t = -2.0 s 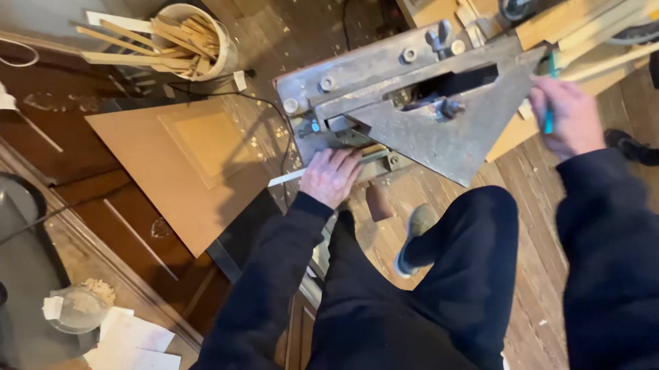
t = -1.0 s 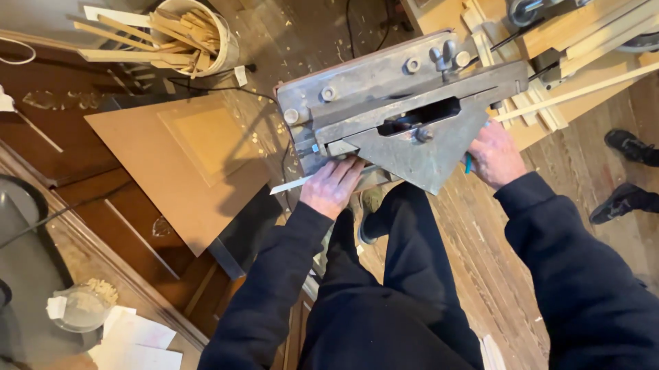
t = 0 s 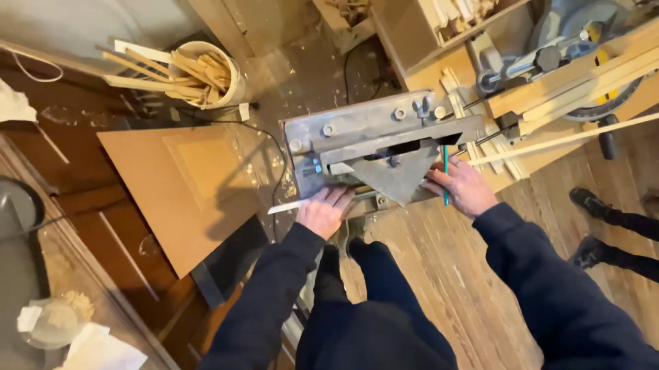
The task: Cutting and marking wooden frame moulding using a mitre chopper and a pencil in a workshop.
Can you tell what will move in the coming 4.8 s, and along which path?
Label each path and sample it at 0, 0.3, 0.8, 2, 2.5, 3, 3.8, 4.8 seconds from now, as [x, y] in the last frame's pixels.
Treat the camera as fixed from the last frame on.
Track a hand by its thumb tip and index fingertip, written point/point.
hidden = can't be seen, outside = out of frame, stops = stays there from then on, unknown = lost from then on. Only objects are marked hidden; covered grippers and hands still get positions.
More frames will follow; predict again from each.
teal pencil: [446, 175] [450, 171] [476, 171] [650, 256] [459, 151] [472, 143] [459, 150] [459, 148]
long wooden moulding strip: [556, 142] [604, 129] [557, 151] [624, 124] stops
left hand: [344, 204]/[353, 189] [349, 198]/[355, 184] [353, 191]/[357, 180] [352, 199]/[354, 189] [355, 198]/[359, 186] [354, 200]/[358, 188] [348, 198]/[358, 181] [347, 197]/[358, 179]
right hand: [432, 182]/[431, 173] [433, 174]/[432, 174] [466, 184]/[464, 176] [650, 211]/outside [448, 147]/[453, 141] [450, 145]/[451, 139] [445, 145]/[448, 141] [439, 147]/[447, 140]

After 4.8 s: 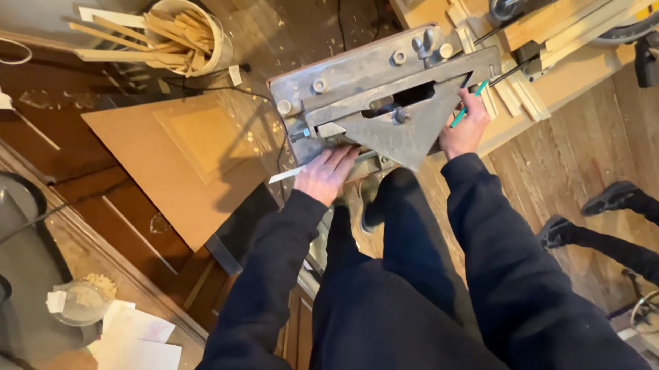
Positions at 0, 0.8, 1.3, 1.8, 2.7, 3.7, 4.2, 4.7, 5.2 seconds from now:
teal pencil: [467, 105] [479, 89] [479, 91] [459, 114] hidden hidden hidden hidden hidden
right hand: [445, 105]/[454, 96] [451, 102]/[452, 103] [464, 97]/[455, 101] [450, 98]/[449, 93] [446, 101]/[451, 100] [446, 100]/[450, 99] [446, 99]/[450, 98] [447, 100]/[451, 99] [452, 98]/[450, 99]

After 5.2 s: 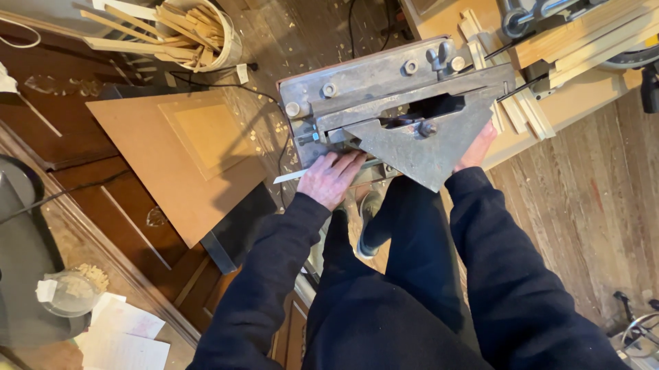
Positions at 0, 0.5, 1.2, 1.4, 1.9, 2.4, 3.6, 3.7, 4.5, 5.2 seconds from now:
teal pencil: hidden [475, 117] [489, 111] [486, 118] [528, 111] [546, 249] [596, 169] [592, 178] [628, 233] [616, 227]
short mitred wooden moulding piece: [327, 170] [326, 167] [319, 174] [327, 180] [338, 283] [397, 326] [591, 152] [581, 161] [530, 187] [547, 208]
short mitred wooden moulding piece: [497, 116] [497, 116] [497, 116] [497, 116] [499, 110] [507, 246] [603, 144] [590, 154] [531, 171] [548, 196]
left hand: [347, 177]/[361, 154] [348, 172]/[361, 152] [343, 177]/[353, 165] [352, 196]/[367, 184] [343, 280]/[342, 272] [406, 312]/[414, 277] [626, 235]/outside [616, 234]/[649, 158] [533, 228]/[551, 154] [578, 268]/[606, 192]
right hand: [462, 114]/[460, 115] [461, 112]/[461, 106] [455, 116]/[462, 107] [461, 115]/[468, 107] [491, 111]/[511, 105] [508, 253]/[510, 233] [515, 195]/[534, 150] [518, 204]/[535, 155] [528, 242]/[576, 204] [518, 236]/[580, 194]

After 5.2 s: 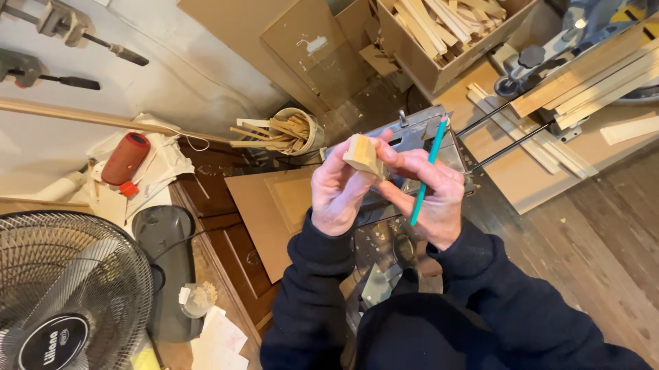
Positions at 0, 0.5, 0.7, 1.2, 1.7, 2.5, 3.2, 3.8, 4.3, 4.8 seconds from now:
teal pencil: [428, 171] [475, 93] [483, 36] [511, 203] outside outside outside outside outside outside
short mitred wooden moulding piece: [359, 156] [410, 45] [445, 27] [475, 171] outside outside [565, 358] [520, 367] outside outside
long wooden moulding strip: [630, 129] [630, 129] [630, 129] [630, 129] outside [629, 281] [562, 315] [608, 352] [608, 353] [611, 360]
short mitred wooden moulding piece: [372, 154] [419, 44] [450, 29] hidden hidden hidden hidden hidden hidden hidden
left hand: [368, 178]/[371, 142] [292, 191]/[281, 135] [302, 255]/[308, 239] [412, 268]/[416, 249] [638, 161]/[633, 114] [546, 294]/[556, 287] [485, 346]/[489, 314] outside/[506, 354] outside/[507, 365] outside/[511, 369]
right hand: [377, 182]/[388, 151] [416, 103]/[425, 74] [445, 46]/[454, 33] [480, 202]/[487, 189] outside outside [569, 357]/outside [523, 356]/[560, 367] [518, 363]/outside [519, 366]/outside

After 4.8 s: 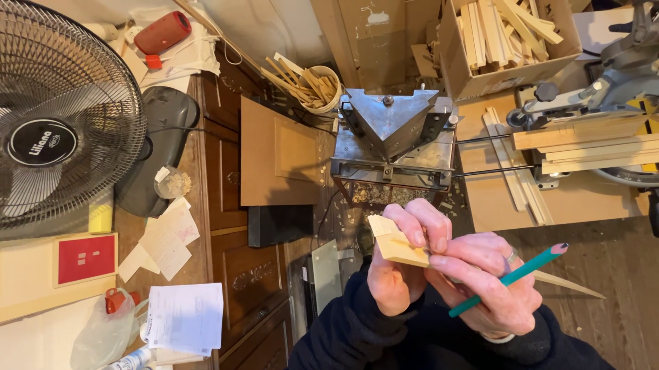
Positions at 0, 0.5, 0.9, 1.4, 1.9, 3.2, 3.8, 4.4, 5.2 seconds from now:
teal pencil: [508, 280] [507, 283] [510, 284] [511, 285] [521, 278] [470, 245] [461, 228] [462, 226] [467, 224]
short mitred wooden moulding piece: [415, 255] [415, 258] [417, 258] [418, 257] [418, 257] [411, 254] [403, 224] stops
long wooden moulding strip: [484, 262] [485, 264] [486, 264] [488, 263] [487, 263] [477, 265] [400, 203] stops
left hand: [392, 240]/[415, 241] [401, 268]/[417, 244] [431, 280]/[421, 244] [427, 276]/[424, 243] [426, 274]/[420, 242] [420, 263]/[427, 250] [399, 215]/[438, 206] [418, 218]/[449, 211] [412, 231]/[435, 213]
right hand: [419, 263]/[442, 254] [419, 262]/[442, 254] [420, 263]/[445, 254] [419, 264]/[444, 255] [425, 274]/[451, 256] [396, 262]/[398, 234] [391, 233]/[396, 214] [394, 230]/[396, 211] [395, 236]/[409, 220]

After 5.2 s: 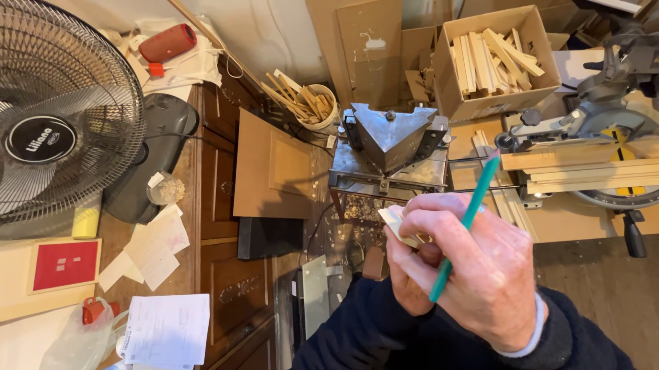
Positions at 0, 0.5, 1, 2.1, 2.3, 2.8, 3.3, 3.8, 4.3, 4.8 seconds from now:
teal pencil: [464, 227] [524, 280] [486, 263] [476, 264] [476, 266] [482, 266] [504, 300] [492, 296] [493, 298] [538, 293]
short mitred wooden moulding piece: [404, 231] [397, 218] [392, 223] [399, 247] [400, 248] [378, 245] [375, 240] [374, 239] [372, 238] [434, 217]
long wooden moulding strip: [399, 214] [487, 243] [508, 253] [511, 269] [512, 270] [503, 269] [500, 268] [498, 267] [497, 266] [500, 255]
left hand: [410, 238]/[432, 222] [372, 204]/[374, 198] [356, 209]/[371, 203] [377, 239]/[387, 230] [377, 244]/[387, 232] [430, 261]/[419, 232] [428, 255]/[413, 228] [428, 256]/[414, 229] [424, 254]/[409, 228] [504, 246]/[478, 187]
right hand: [396, 238]/[410, 222] [530, 280]/[496, 247] [456, 265]/[469, 241] [453, 281]/[448, 255] [454, 282]/[448, 256] [462, 278]/[458, 251] [497, 292]/[477, 271] [468, 284]/[475, 265] [472, 288]/[475, 270] [513, 286]/[518, 266]

